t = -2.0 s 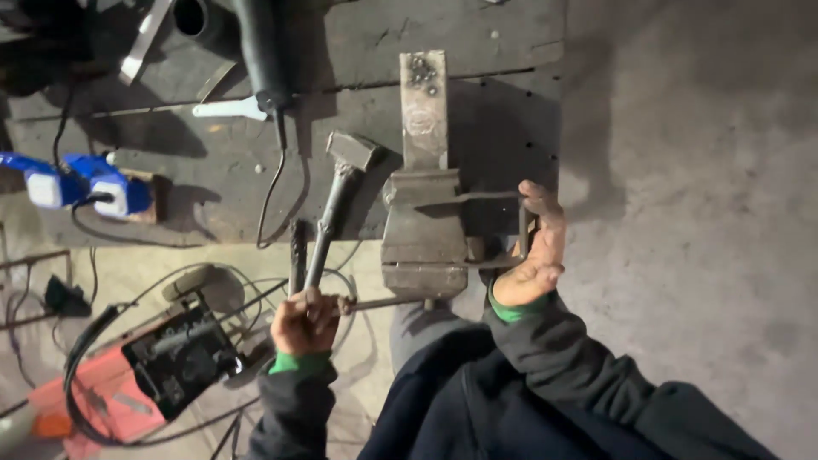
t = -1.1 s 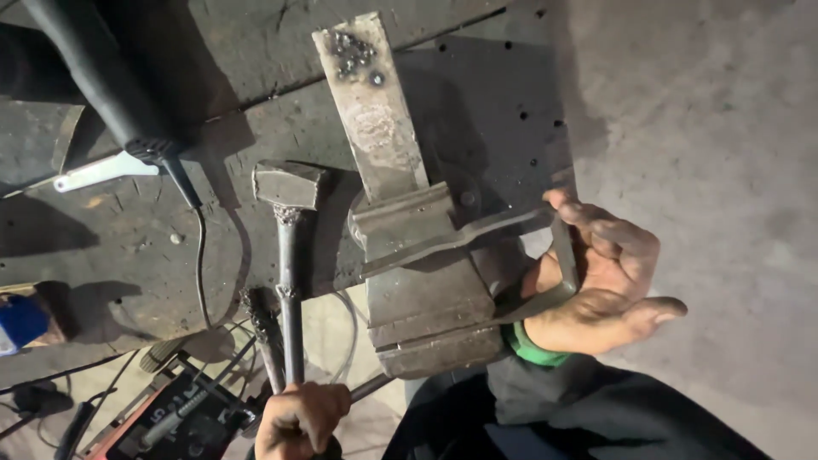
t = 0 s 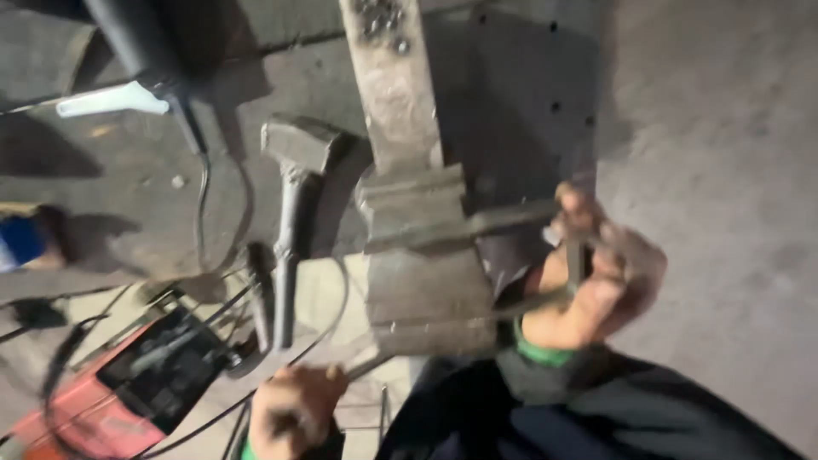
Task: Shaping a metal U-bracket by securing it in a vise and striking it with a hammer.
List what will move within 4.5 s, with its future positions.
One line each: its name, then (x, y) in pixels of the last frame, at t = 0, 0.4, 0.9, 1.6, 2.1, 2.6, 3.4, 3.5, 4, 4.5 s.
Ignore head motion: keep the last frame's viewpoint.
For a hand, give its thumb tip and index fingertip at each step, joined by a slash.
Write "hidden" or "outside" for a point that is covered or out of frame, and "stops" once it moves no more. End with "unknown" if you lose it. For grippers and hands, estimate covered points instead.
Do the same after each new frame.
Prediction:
small sledge hammer with steel handle: (294, 204) (294, 204) (293, 211) (226, 300) (600, 337) (585, 214) (586, 192) (603, 268) (625, 340) (643, 337)
steel vise handle rod: (358, 371) (336, 405) (394, 366) stops
left hand: outside (197, 419)/(233, 404) (296, 354)/(288, 346) (265, 450)/outside (601, 422)/(606, 381) (602, 352)/(611, 298) (588, 315)/(621, 278) (591, 347)/(623, 310) (615, 427)/(634, 383) (632, 381)/(640, 339)
right hand: (617, 289)/(615, 236) (659, 283)/(612, 213) (468, 195)/(442, 174) (356, 176)/(360, 179) (369, 167)/(371, 150) (385, 198)/(384, 180) (373, 181)/(370, 167) (373, 177)/(371, 164) (367, 172)/(371, 152) (374, 157)/(377, 139)

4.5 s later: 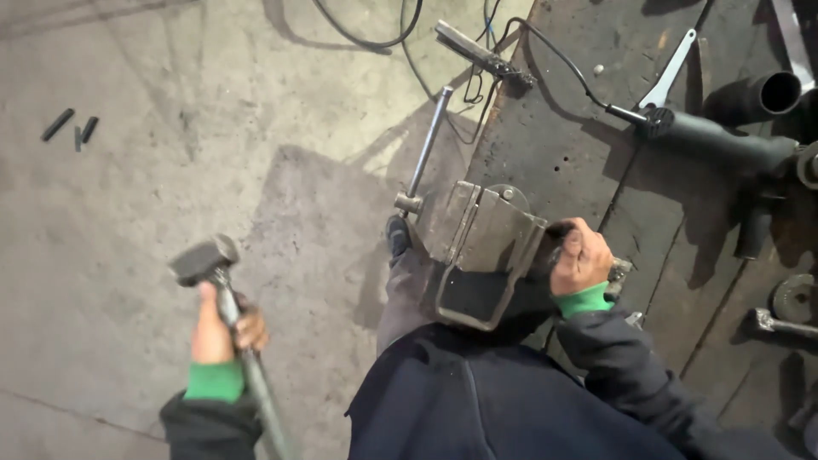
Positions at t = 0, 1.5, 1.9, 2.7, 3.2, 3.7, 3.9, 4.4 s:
small sledge hammer with steel handle: (227, 307) (283, 305) (250, 307) (281, 331) (249, 322) (251, 321) (300, 314) (334, 330)
left hand: (230, 292)/(269, 310) (280, 268)/(304, 284) (239, 275)/(270, 297) (273, 297)/(289, 326) (240, 290)/(263, 324) (245, 287)/(270, 317) (299, 278)/(326, 295) (328, 297)/(344, 322)
right hand: (573, 227)/(561, 224) (571, 225)/(561, 224) (570, 226)/(563, 221) (561, 223)/(571, 206) (555, 228)/(568, 207) (560, 228)/(573, 211) (555, 229)/(571, 211) (551, 238)/(571, 218)

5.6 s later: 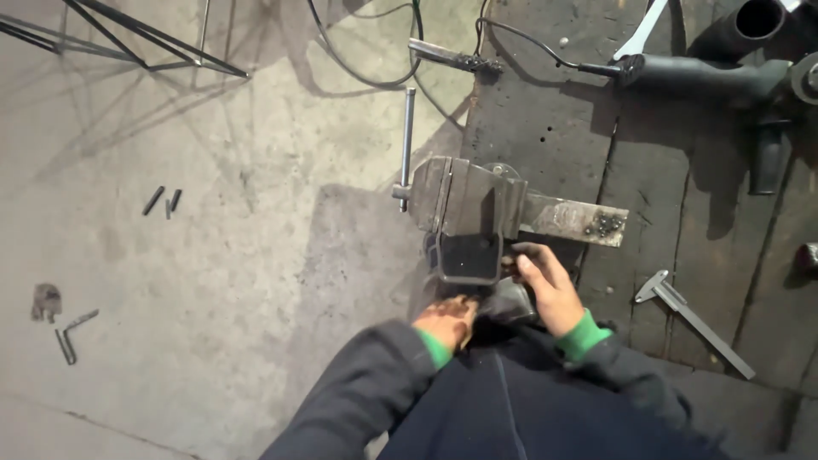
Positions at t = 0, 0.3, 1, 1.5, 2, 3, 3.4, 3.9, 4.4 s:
metal U-bracket: (470, 236) (470, 249) (419, 235) (403, 228) (404, 261) (404, 184) (403, 179) (417, 182) (417, 176)
small sledge hammer with steel handle: (486, 307) (474, 298) (423, 287) stops
steel vise handle rod: (406, 148) (406, 148) (410, 170) (367, 211) (364, 224) (376, 175) (363, 170) (376, 223) (363, 137)
left hand: (472, 316)/(468, 306) (454, 314)/(461, 303) (420, 111)/(412, 120) (352, 202)/(352, 205) (345, 224)/(352, 234) (360, 138)/(365, 147) (351, 125)/(354, 125) (369, 242)/(375, 246) (314, 114)/(356, 110)
right hand: (527, 256)/(515, 249) (520, 246)/(494, 258) (491, 238)/(477, 269) (487, 226)/(472, 260) (470, 234)/(454, 259) (466, 187)/(481, 183) (467, 186)/(481, 182) (474, 181)/(485, 179) (479, 183)/(492, 179)

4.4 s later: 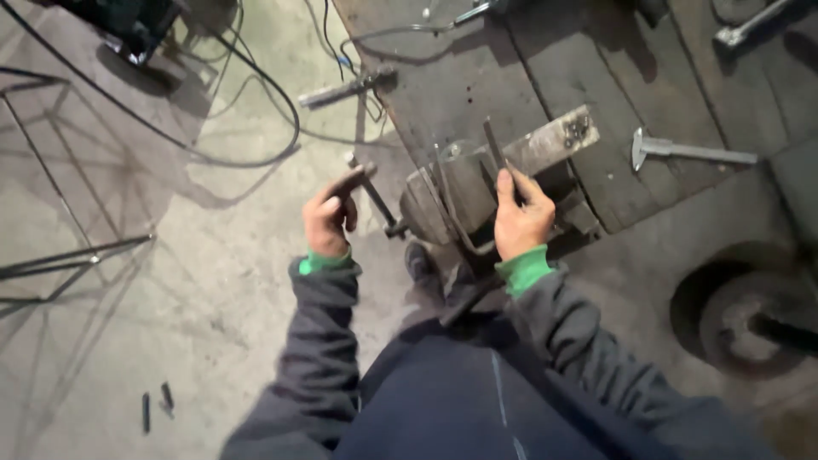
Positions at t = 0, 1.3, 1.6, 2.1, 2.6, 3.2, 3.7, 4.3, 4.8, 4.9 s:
metal U-bracket: (473, 202) (472, 179) (471, 181) (468, 186) (467, 184) (463, 188) (456, 187) (460, 185) (462, 190) (460, 195)
steel vise handle rod: (374, 197) (393, 224) (410, 256) (371, 182) (408, 251) (401, 252) (391, 229) (371, 193) (397, 255) (401, 265)
left hand: (331, 202)/(361, 179) (375, 200)/(388, 201) (359, 232)/(386, 222) (320, 165)/(324, 148) (404, 266)/(433, 281) (369, 250)/(396, 273) (374, 202)/(397, 209) (360, 143)/(374, 161) (443, 311)/(436, 301) (424, 283)/(408, 275)
right hand: (504, 178)/(508, 169) (501, 155)/(507, 152) (501, 157)/(505, 154) (497, 161)/(500, 157) (499, 160)/(502, 157) (493, 159)/(498, 158) (486, 156)/(495, 153) (488, 157)/(495, 158) (490, 168)/(497, 166) (490, 174)/(495, 169)

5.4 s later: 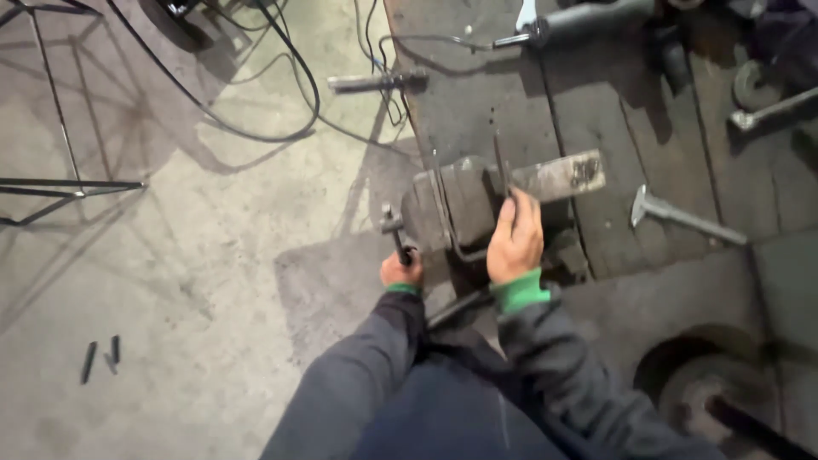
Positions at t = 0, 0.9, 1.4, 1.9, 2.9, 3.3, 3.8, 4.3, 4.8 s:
metal U-bracket: (473, 211) (489, 231) (483, 220) (526, 254) (556, 276) (523, 242) (514, 232) (502, 233) (502, 231)
steel vise handle rod: (399, 240) (402, 249) (387, 266) (368, 285) (416, 214) (415, 190) (404, 194) (406, 194) (407, 187)
left hand: (416, 253)/(411, 254) (396, 207)/(393, 223) (388, 216)/(391, 227) (396, 233)/(388, 235) (432, 157)/(427, 176) (422, 127)/(428, 149) (417, 123)/(414, 146) (429, 124)/(418, 140) (444, 114)/(426, 122)
right hand: (512, 205)/(514, 192) (527, 219)/(526, 208) (527, 220)/(526, 214) (545, 249)/(551, 248) (586, 256)/(587, 262) (560, 265)/(542, 259) (551, 262)/(525, 257) (542, 264)/(520, 258) (541, 261)/(514, 256)

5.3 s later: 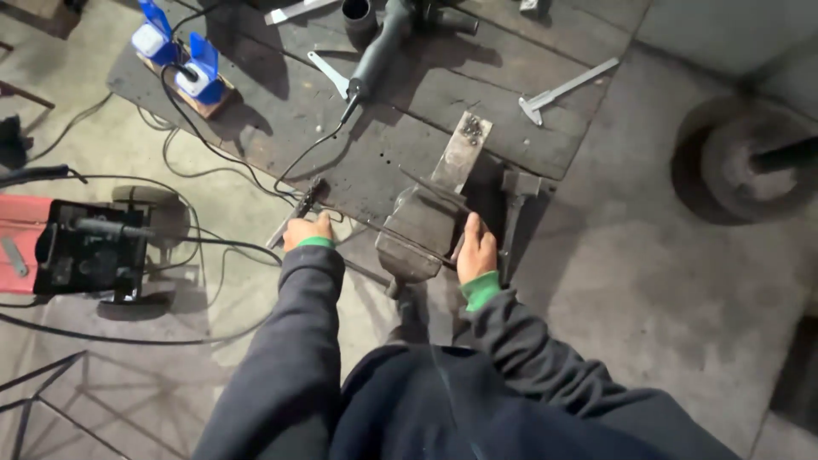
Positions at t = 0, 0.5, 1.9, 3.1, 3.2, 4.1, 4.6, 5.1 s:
metal U-bracket: (428, 226) (419, 208) (396, 212) (409, 288) (406, 291) (449, 309) (439, 317) (437, 323)
steel vise handle rod: (358, 268) (390, 289) (378, 301) (378, 301) (378, 301) (378, 301) (378, 301) (384, 353)
left hand: (324, 213)/(305, 226) (383, 265)/(385, 264) (330, 232)/(339, 214) (425, 351)/(445, 343) (424, 351)/(441, 341) (438, 353)/(449, 340) (385, 373)/(391, 364) (382, 325)/(390, 323)
right hand: (473, 218)/(462, 234) (460, 195)/(453, 205) (445, 201)/(441, 209) (445, 284)/(445, 285) (444, 286)/(449, 291) (486, 283)/(456, 275) (461, 291)/(462, 309) (461, 295)/(461, 311)

